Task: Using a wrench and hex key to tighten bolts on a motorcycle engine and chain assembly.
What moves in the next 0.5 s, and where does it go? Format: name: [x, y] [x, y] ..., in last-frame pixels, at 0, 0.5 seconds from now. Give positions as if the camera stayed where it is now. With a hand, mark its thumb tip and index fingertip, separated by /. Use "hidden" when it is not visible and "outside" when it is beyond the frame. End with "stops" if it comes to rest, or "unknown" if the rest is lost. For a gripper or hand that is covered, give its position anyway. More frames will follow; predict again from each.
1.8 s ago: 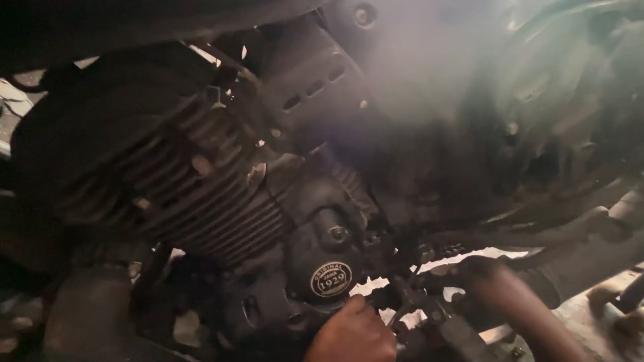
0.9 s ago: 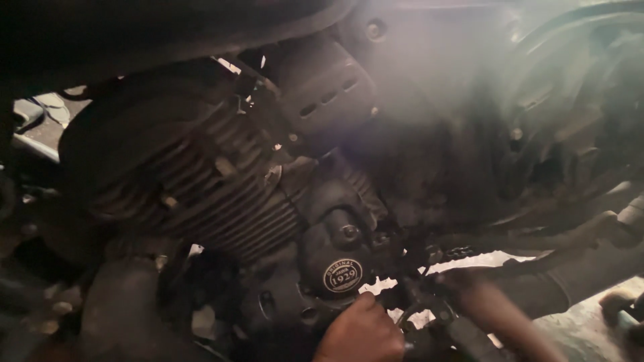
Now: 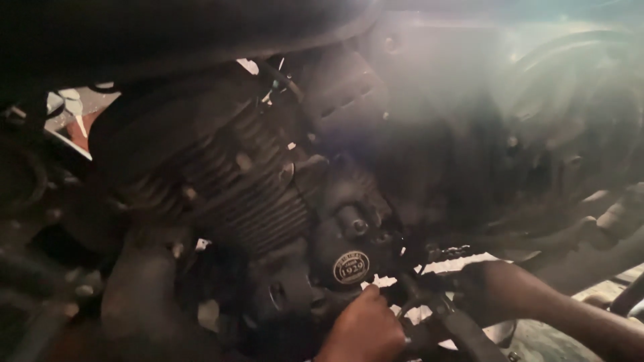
right hand: [458, 306]/[437, 279] [460, 304]/[422, 282]

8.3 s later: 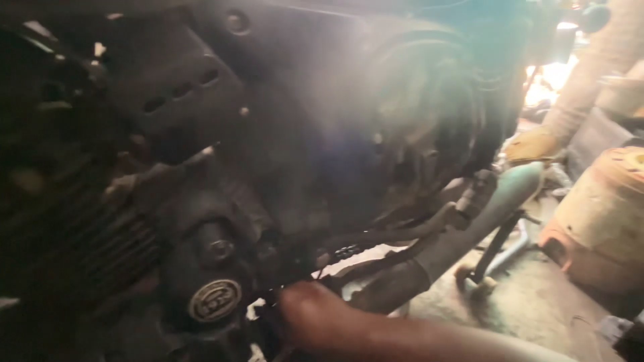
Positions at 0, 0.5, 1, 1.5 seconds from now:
right hand: [278, 324]/[279, 317] [284, 341]/[285, 332] [280, 343]/[286, 335] [278, 351]/[278, 336]

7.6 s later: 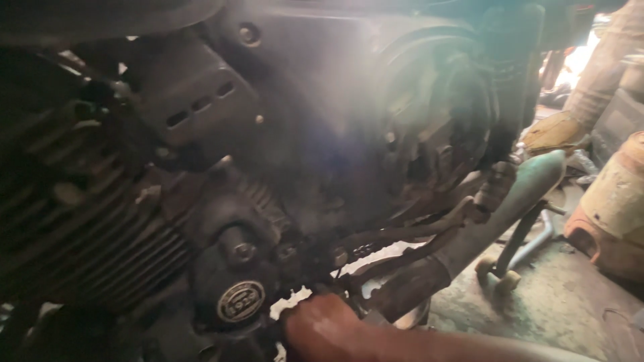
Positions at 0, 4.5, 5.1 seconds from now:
dark hex key: hidden [379, 283] [404, 282]
right hand: [303, 345]/[305, 335] [409, 298]/[396, 280] [429, 304]/[417, 294]

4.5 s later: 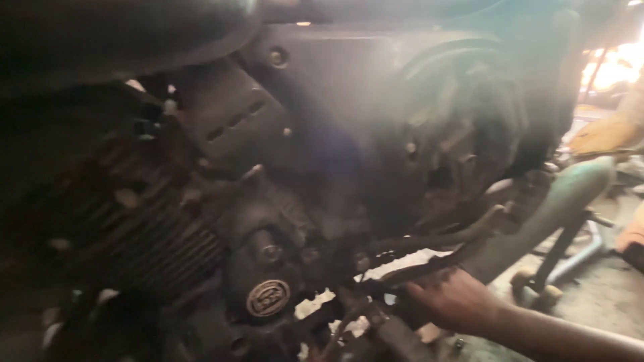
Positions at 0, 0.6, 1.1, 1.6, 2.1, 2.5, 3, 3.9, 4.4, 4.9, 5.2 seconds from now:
metal wrench: hidden hidden [342, 345] [330, 345] [333, 348] [331, 348] [334, 347] [337, 344] [349, 320] [331, 325] [315, 332]
dark hex key: [394, 288] [420, 288] [466, 292] [420, 300] [409, 283] [414, 279] [410, 284] [412, 289] [421, 280] [406, 282] [416, 276]
right hand: [424, 304]/[411, 286] [445, 311]/[433, 302] [479, 310]/[463, 281] [429, 317]/[433, 312] [425, 289]/[425, 280] [427, 287]/[429, 279] [427, 293]/[415, 282] [427, 295]/[414, 286] [428, 296]/[406, 279] [431, 298]/[435, 296] [433, 288]/[422, 282]

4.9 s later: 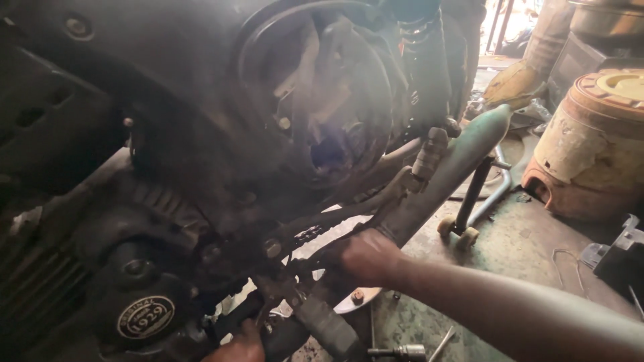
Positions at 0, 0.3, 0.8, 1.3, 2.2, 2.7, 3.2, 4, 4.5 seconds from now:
dark hex key: [327, 255] [331, 250] [315, 260] [334, 251] [330, 244] [344, 238] [336, 243] [304, 274] [308, 266]
left hand: [249, 333]/[241, 320] [242, 333]/[232, 327] [257, 357]/[247, 339] [255, 355]/[250, 343] [257, 361]/[256, 349] [262, 352]/[250, 328] [259, 349]/[249, 336] [258, 355]/[246, 329] [258, 355]/[245, 325]
right hand: [352, 267]/[357, 264] [348, 258]/[338, 254] [334, 266]/[308, 260] [370, 253]/[370, 249] [348, 250]/[335, 237] [347, 246]/[350, 238] [345, 254]/[349, 243] [316, 278]/[322, 269] [320, 270]/[326, 260]

